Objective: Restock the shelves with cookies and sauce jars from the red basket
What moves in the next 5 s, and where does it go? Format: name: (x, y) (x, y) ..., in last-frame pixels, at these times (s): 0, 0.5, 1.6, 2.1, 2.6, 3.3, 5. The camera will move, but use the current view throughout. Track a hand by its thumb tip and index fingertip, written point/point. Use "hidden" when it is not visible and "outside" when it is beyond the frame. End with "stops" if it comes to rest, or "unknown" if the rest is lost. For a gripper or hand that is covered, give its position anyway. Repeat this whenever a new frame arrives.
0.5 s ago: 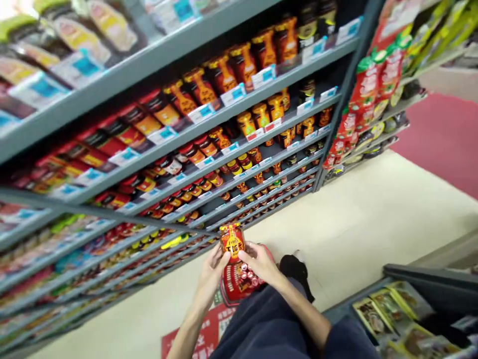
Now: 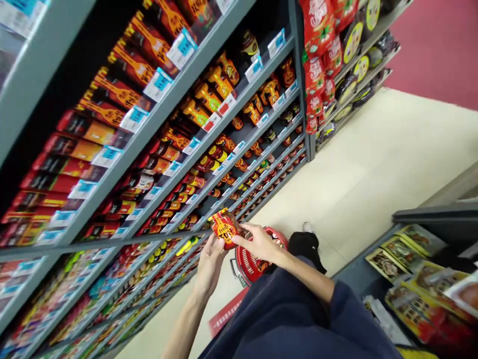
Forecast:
red sauce jar with yellow-orange label: (225, 228) (257, 201) (295, 153) (263, 185) (243, 191) (270, 162) hidden
left hand: (224, 239)/(224, 226) (255, 209)/(251, 200) unknown
right hand: (231, 240)/(231, 233) (264, 209)/(261, 203) (302, 154)/(297, 161) (268, 186)/(270, 187) (244, 196)/(250, 194) (274, 164)/(271, 164) unknown

